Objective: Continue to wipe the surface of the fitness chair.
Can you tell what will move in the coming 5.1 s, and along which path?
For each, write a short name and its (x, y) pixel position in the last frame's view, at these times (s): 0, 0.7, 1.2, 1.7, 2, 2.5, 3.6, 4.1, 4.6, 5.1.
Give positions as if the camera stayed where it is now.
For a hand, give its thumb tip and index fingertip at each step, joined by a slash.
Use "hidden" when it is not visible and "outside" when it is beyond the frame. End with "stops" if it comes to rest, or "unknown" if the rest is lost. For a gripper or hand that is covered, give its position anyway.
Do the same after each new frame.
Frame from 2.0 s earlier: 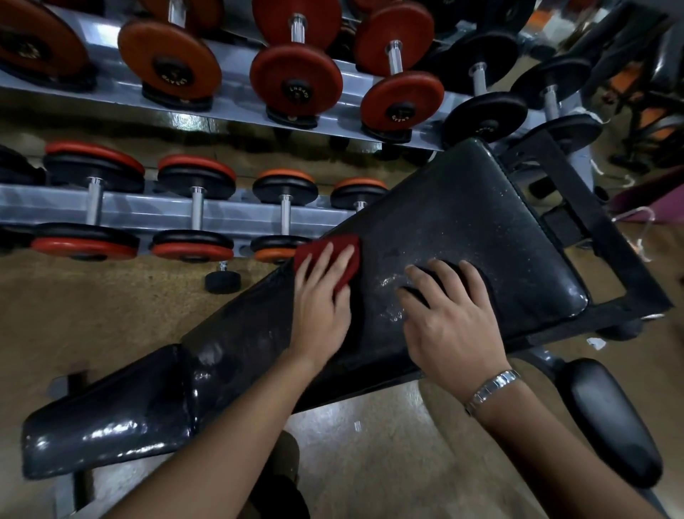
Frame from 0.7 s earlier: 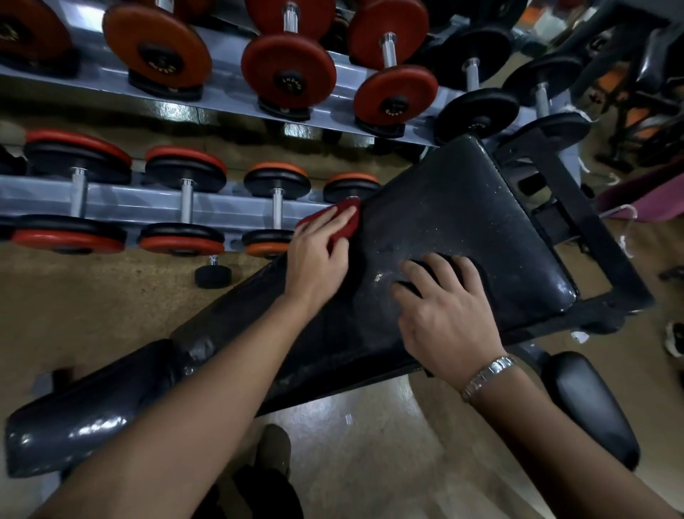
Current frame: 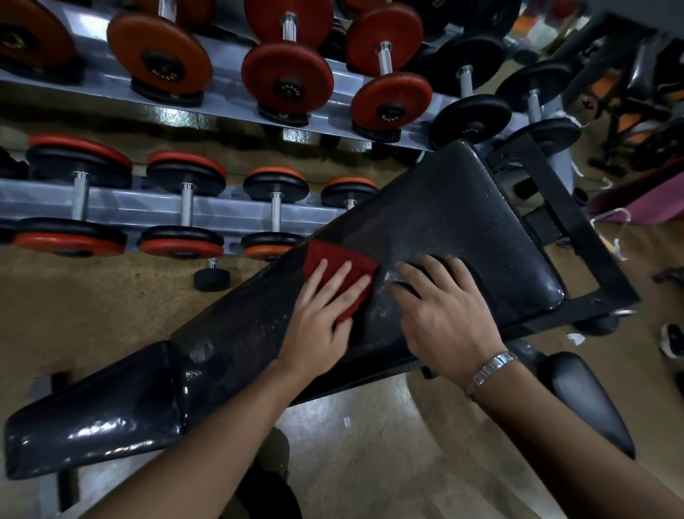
red rag: (340, 275) (353, 284) (358, 320) (353, 337) (380, 318) (400, 322) (390, 318) (371, 288) (389, 259) (382, 240)
left hand: (340, 312)/(360, 275) (366, 315)/(383, 275) (361, 357)/(383, 324) (348, 376)/(376, 348) (394, 357)/(414, 321) (412, 364)/(438, 334) (391, 355)/(420, 317) (374, 315)/(395, 277) (401, 287)/(421, 248) (392, 268)/(411, 230)
right hand: (410, 311)/(404, 291) (429, 295)/(427, 280) (449, 285)/(441, 270) (453, 286)/(448, 273) (452, 285)/(448, 271) (455, 283)/(445, 270) (491, 283)/(475, 269) (488, 284)/(471, 269) (489, 282)/(471, 268) (481, 282)/(471, 272)

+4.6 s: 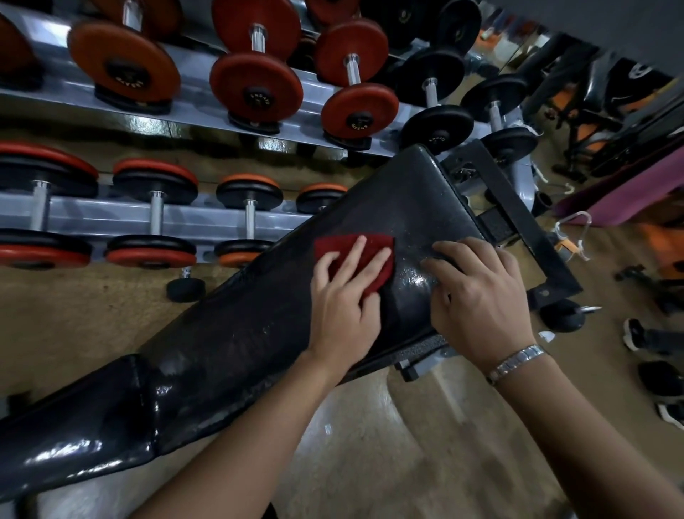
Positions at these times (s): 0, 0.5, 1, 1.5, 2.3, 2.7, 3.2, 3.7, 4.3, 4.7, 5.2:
red rag: (354, 261) (346, 242) (339, 228) (343, 210) (356, 186) (355, 191) (379, 179) (393, 168) (388, 167) (368, 201) (365, 288)
left hand: (365, 288)/(383, 249) (356, 270)/(374, 233) (347, 258)/(367, 221) (349, 237)/(366, 205) (360, 207)/(377, 179) (357, 218)/(376, 190) (389, 205)/(406, 174) (398, 196)/(418, 168) (378, 188)/(396, 159) (370, 231)/(390, 197) (378, 325)/(397, 279)
right hand: (446, 280)/(430, 267) (439, 280)/(431, 271) (437, 278)/(427, 268) (441, 277)/(429, 267) (439, 275)/(429, 274) (464, 261)/(452, 257) (467, 260)/(452, 257) (465, 259)/(455, 260) (473, 259)/(456, 256) (488, 253)/(468, 243) (487, 261)/(471, 245)

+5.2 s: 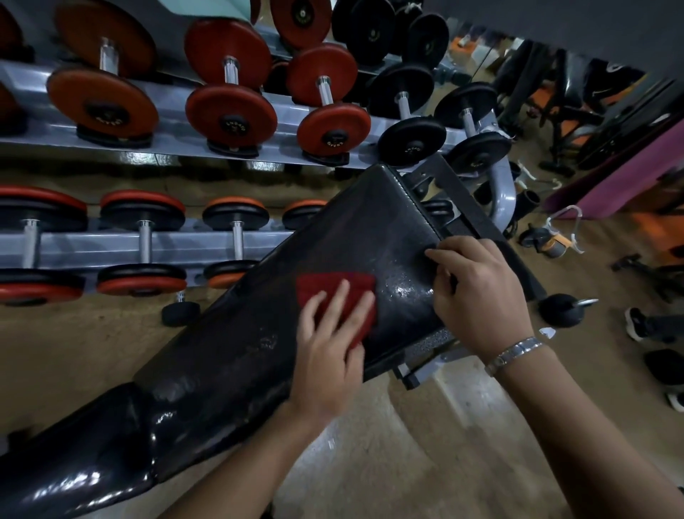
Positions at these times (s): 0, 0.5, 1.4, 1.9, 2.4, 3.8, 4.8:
red rag: (336, 304) (354, 287) (397, 305) (424, 308) (426, 306) (394, 225) (408, 215)
left hand: (351, 339)/(366, 293) (380, 320)/(389, 273) (413, 345)/(434, 301) (434, 353)/(457, 311) (441, 346)/(460, 299) (407, 254)/(423, 231) (419, 248)/(434, 231)
right hand: (448, 271)/(432, 255) (447, 271)/(432, 255) (477, 270)/(443, 251) (498, 268)/(456, 248) (503, 270)/(460, 249) (491, 260)/(461, 239) (476, 256)/(459, 232)

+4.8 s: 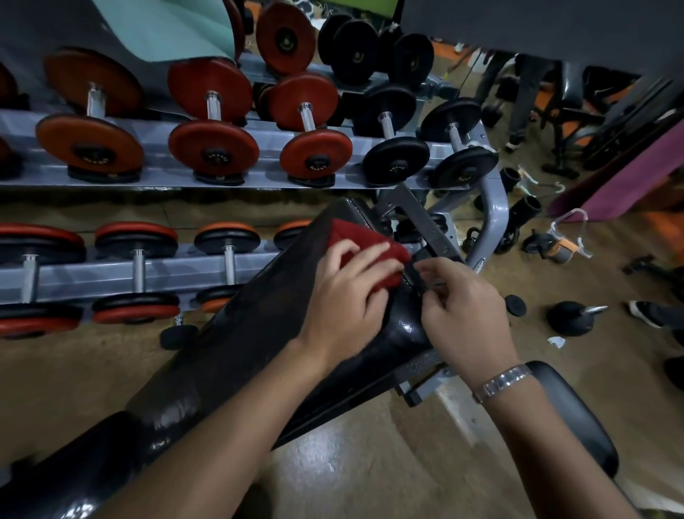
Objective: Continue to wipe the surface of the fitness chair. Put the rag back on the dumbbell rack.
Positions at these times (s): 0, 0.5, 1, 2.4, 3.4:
red rag: (367, 250) (349, 252) (333, 369) (206, 456) (223, 418)
left hand: (376, 284)/(394, 265) (358, 285)/(376, 259) (336, 404)/(351, 390) (199, 516)/outside (183, 390)/(209, 380)
right hand: (433, 292)/(416, 267) (389, 306)/(384, 293) (394, 320)/(385, 303) (291, 416)/(294, 399) (232, 413)/(247, 389)

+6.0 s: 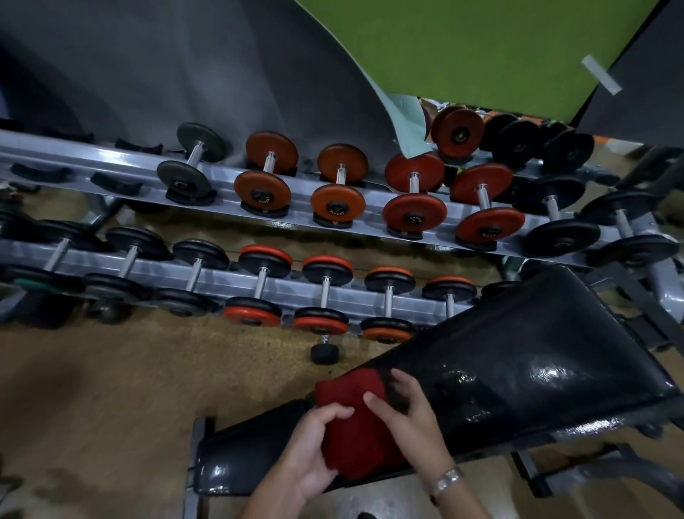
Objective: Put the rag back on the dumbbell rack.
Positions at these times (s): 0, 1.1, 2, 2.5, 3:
red rag: (356, 422) (322, 465) (325, 383) (326, 316) (324, 313)
left hand: (354, 412)/(366, 405) (313, 466)/(326, 432) (317, 386)/(318, 370) (312, 321)/(315, 307) (311, 322)/(314, 301)
right hand: (366, 396)/(382, 375) (336, 438)/(317, 414) (342, 384)/(342, 358) (336, 316)/(336, 298) (335, 313)/(335, 301)

